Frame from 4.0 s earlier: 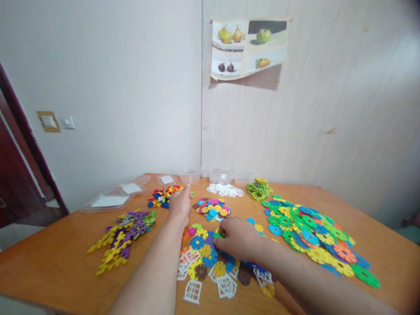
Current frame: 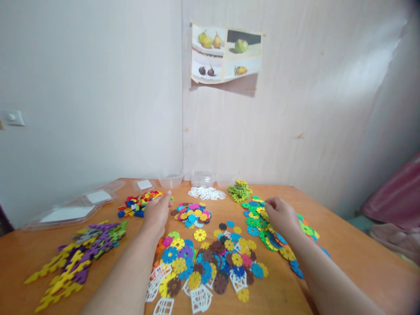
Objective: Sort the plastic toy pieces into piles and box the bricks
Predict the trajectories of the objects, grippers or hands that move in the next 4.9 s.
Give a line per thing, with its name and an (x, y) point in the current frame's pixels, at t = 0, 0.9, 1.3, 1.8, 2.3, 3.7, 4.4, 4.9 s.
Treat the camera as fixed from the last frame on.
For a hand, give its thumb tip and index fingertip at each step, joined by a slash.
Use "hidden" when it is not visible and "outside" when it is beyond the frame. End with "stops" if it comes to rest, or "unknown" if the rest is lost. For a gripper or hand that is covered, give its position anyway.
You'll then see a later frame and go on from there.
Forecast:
yellow flower disc: (200, 234) (199, 235) (199, 234) (260, 206) (272, 210) hidden hidden hidden
left hand: (171, 194)/(169, 206) (170, 192)/(171, 203) (170, 192)/(170, 203) (171, 192)/(171, 202) (174, 193)/(172, 204) (175, 277)/(157, 241) (195, 255)/(179, 235) (180, 240)/(171, 234)
right hand: (268, 206)/(266, 207) (196, 239)/(206, 232) (201, 240)/(204, 232) (262, 201)/(263, 204) (276, 204)/(276, 209) (229, 252)/(232, 248) (214, 288)/(216, 272) (210, 312)/(216, 307)

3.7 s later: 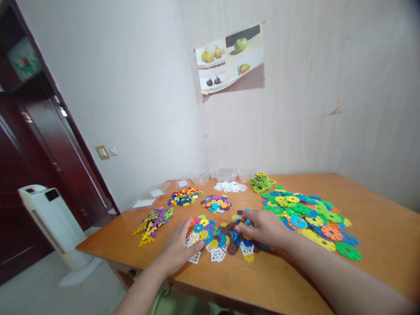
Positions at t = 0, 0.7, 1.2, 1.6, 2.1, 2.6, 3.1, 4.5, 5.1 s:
white window-shaped piece: (218, 255) (218, 255) (216, 254) (215, 253) (230, 227) (235, 187) hidden hidden hidden
blue flower disc: hidden hidden hidden hidden hidden hidden hidden (227, 232) (285, 213)
left hand: (201, 240)/(191, 219) (216, 229)/(206, 216) (205, 219)/(201, 216) (206, 219)/(203, 218) (205, 218)/(202, 217) (203, 217)/(201, 217) (198, 213)/(199, 214) (188, 206)/(195, 212) (189, 206)/(195, 212)
right hand: (239, 228)/(244, 227) (228, 250)/(231, 242) (223, 261)/(229, 261) (222, 260)/(228, 262) (232, 224)/(237, 233) (240, 191)/(239, 186) (247, 205)/(247, 206) (230, 239)/(231, 234) (287, 215)/(290, 211)

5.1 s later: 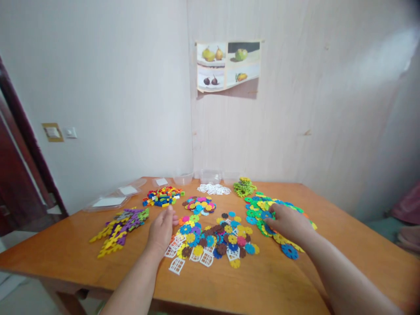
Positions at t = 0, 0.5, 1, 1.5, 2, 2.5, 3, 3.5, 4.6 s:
small yellow flower disc: hidden (232, 239) (232, 238) (225, 226) (207, 205) hidden hidden hidden hidden
lime green flower disc: (194, 219) (194, 219) (194, 219) (194, 219) (194, 219) (194, 219) (194, 219) (182, 221) (181, 225)
left hand: (171, 207)/(176, 214) (171, 207)/(176, 214) (173, 207)/(177, 214) (174, 208)/(178, 216) (177, 210)/(183, 213) (181, 212)/(186, 216) (175, 209)/(181, 216) (176, 210)/(180, 217) (176, 211)/(181, 220)
right hand: (269, 219)/(271, 216) (249, 236)/(247, 235) (235, 243)/(238, 243) (226, 231)/(226, 228) (208, 203)/(207, 197) (200, 218)/(202, 220) (192, 221)/(192, 224) (184, 226)/(184, 212) (182, 231)/(183, 212)

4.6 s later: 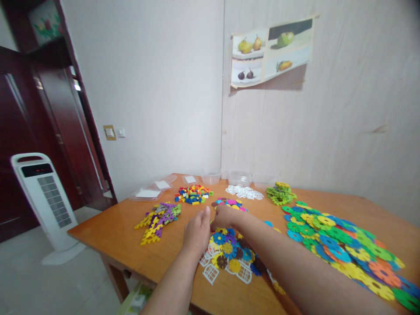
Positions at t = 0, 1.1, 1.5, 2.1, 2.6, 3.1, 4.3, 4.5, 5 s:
lime green flower disc: (213, 226) (238, 213) (297, 212) hidden hidden hidden hidden hidden hidden
blue flower disc: hidden (218, 239) (218, 239) (218, 239) (219, 236) (275, 212) hidden hidden hidden
right hand: (212, 232)/(212, 212) (241, 210)/(240, 211) (300, 215)/(298, 217) (249, 223)/(249, 225) (217, 241)/(223, 236) (276, 207)/(277, 212) (241, 235)/(240, 227) (240, 234)/(239, 228) (218, 231)/(222, 227)

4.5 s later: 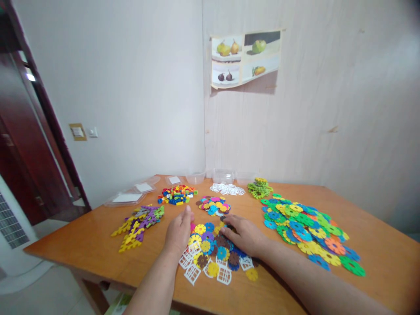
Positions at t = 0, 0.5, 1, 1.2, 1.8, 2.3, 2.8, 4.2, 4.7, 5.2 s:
yellow flower disc: (200, 229) (199, 229) (198, 226) (207, 217) (279, 210) hidden hidden hidden hidden hidden
blue flower disc: (209, 227) (209, 227) (209, 227) (209, 227) (209, 227) (209, 227) (208, 227) (224, 215) (283, 207) hidden
right hand: (223, 229)/(222, 224) (202, 229)/(206, 225) (200, 226)/(203, 224) (211, 214)/(212, 216) (282, 205)/(278, 205) (232, 223)/(227, 222) (208, 228)/(214, 225) (227, 211)/(228, 214) (286, 203)/(283, 208) (259, 211)/(257, 213)

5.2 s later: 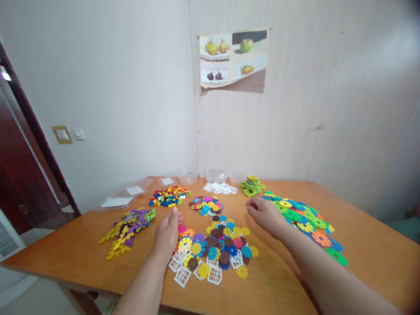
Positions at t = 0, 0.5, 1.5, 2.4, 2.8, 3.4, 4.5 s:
brown flower disc: hidden (221, 236) (211, 213) (205, 216) stops
brown flower disc: hidden hidden hidden (216, 230) (215, 218) (210, 214) (210, 214)
right hand: (250, 209)/(249, 211) (223, 245)/(217, 239) (214, 215)/(216, 214) (217, 224)/(220, 228) (217, 214)/(216, 214) (219, 233)/(220, 234) (220, 238)/(218, 235)

